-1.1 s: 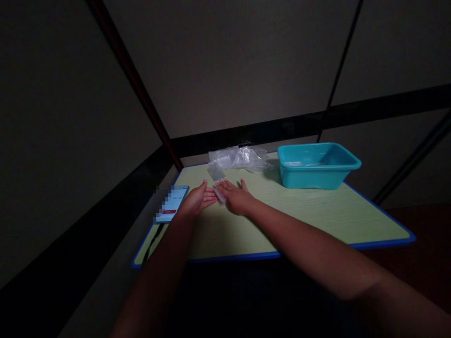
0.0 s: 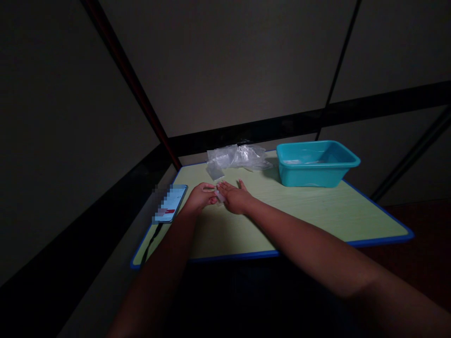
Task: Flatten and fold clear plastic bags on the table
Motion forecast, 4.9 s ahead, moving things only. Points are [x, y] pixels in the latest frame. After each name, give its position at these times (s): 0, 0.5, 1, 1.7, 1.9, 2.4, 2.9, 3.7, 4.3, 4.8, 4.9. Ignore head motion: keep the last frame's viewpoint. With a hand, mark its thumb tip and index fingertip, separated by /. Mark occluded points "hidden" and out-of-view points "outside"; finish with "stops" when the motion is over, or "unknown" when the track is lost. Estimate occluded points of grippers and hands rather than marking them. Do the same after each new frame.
left hand: [219, 192]/[214, 187] [216, 193]/[212, 189] [214, 198]/[213, 192] [223, 200]/[223, 190] [219, 202]/[220, 192] [222, 202]/[221, 191] [222, 200]/[223, 191] [223, 200]/[224, 190] [223, 201]/[226, 193] [223, 201]/[217, 191] [223, 201]/[217, 192]
right hand: [224, 201]/[216, 187] [223, 200]/[216, 187] [224, 201]/[216, 187] [223, 201]/[216, 188] [225, 200]/[217, 186] [229, 202]/[222, 185] [234, 201]/[227, 183] [230, 199]/[226, 182] [233, 184]/[232, 183] [221, 200]/[218, 188] [221, 200]/[218, 189]

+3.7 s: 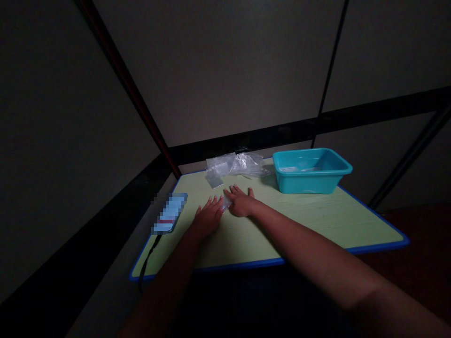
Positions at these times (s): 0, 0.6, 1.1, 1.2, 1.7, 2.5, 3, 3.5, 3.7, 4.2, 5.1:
left hand: [222, 208]/[223, 198] [223, 209]/[225, 200] [222, 209]/[216, 199] [222, 209]/[217, 200] [217, 213]/[223, 198] [209, 206]/[216, 201] [221, 207]/[218, 197] [220, 206]/[212, 197] [227, 209]/[225, 196] [230, 212]/[223, 199] [223, 208]/[217, 197]
right hand: [229, 207]/[224, 190] [232, 192]/[230, 190] [220, 208]/[218, 196] [220, 209]/[217, 197] [218, 215]/[218, 197] [223, 200]/[219, 185] [225, 205]/[216, 196] [226, 205]/[217, 196] [226, 206]/[217, 197] [225, 206]/[216, 198] [226, 199]/[232, 199]

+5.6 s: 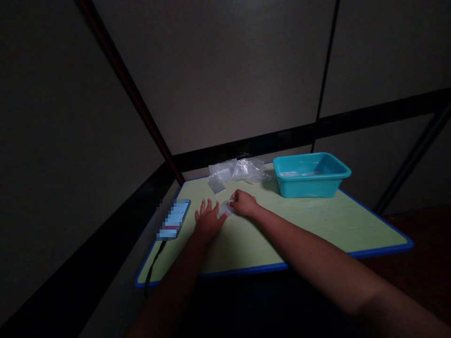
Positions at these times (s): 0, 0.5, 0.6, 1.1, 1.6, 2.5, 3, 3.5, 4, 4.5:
right hand: [229, 204]/[232, 200] [226, 207]/[230, 200] [229, 204]/[234, 200] [230, 197]/[236, 194] [231, 204]/[232, 192] [230, 234]/[220, 216] stops

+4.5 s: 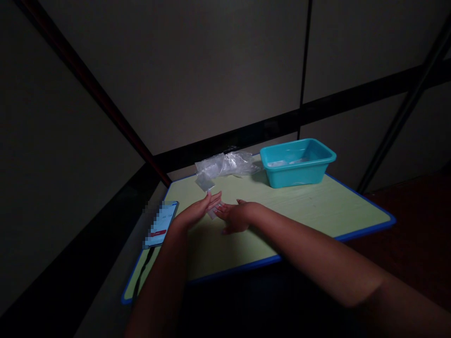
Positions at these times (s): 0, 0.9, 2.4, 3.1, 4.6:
small folded clear plastic bag: [214, 208] [211, 207] [215, 205] [215, 206] [216, 198]
left hand: [212, 191]/[224, 196] [215, 217]/[207, 212] [219, 214]/[208, 207] [218, 214]/[208, 206] [214, 196]/[212, 196]
right hand: [222, 235]/[212, 213] [214, 214]/[206, 205] [224, 200]/[224, 201] [220, 203]/[226, 203] [220, 192]/[218, 188]

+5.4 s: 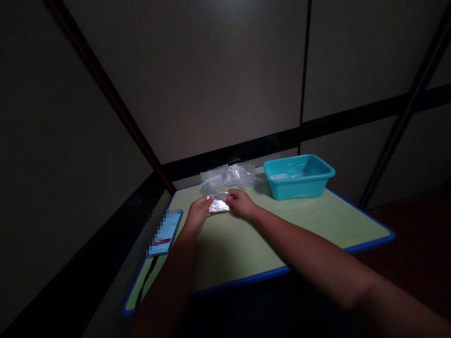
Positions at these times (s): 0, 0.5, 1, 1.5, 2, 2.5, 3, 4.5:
small folded clear plastic bag: [218, 203] [219, 203] [219, 203] [219, 203] [219, 206] [220, 205] [217, 205] [296, 152]
left hand: [216, 198]/[216, 199] [214, 195]/[219, 197] [216, 197]/[215, 197] [212, 193]/[217, 192] [212, 193]/[216, 191] [214, 193]/[221, 198] [211, 194]/[219, 194] [265, 167]/[257, 165]
right hand: [223, 200]/[228, 202] [223, 198]/[226, 201] [223, 199]/[225, 199] [220, 204]/[220, 202] [219, 207]/[218, 206] [219, 205]/[215, 204] [220, 203]/[223, 206] [303, 147]/[309, 151]

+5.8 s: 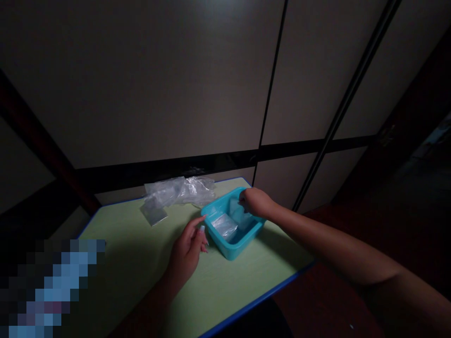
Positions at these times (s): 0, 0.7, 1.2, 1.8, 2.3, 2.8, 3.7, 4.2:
left hand: [205, 230]/[205, 219] [205, 230]/[207, 220] [204, 231]/[210, 220] [208, 234]/[214, 224] [207, 234]/[213, 224] [207, 234]/[213, 226] [211, 236]/[218, 226] [210, 234]/[217, 225]
right hand: [241, 203]/[242, 207] [243, 200]/[239, 194] [243, 208]/[238, 209] [244, 208]/[236, 207] [240, 214]/[237, 209] [240, 214]/[236, 212] [241, 214]/[237, 217] [251, 220]/[244, 222]

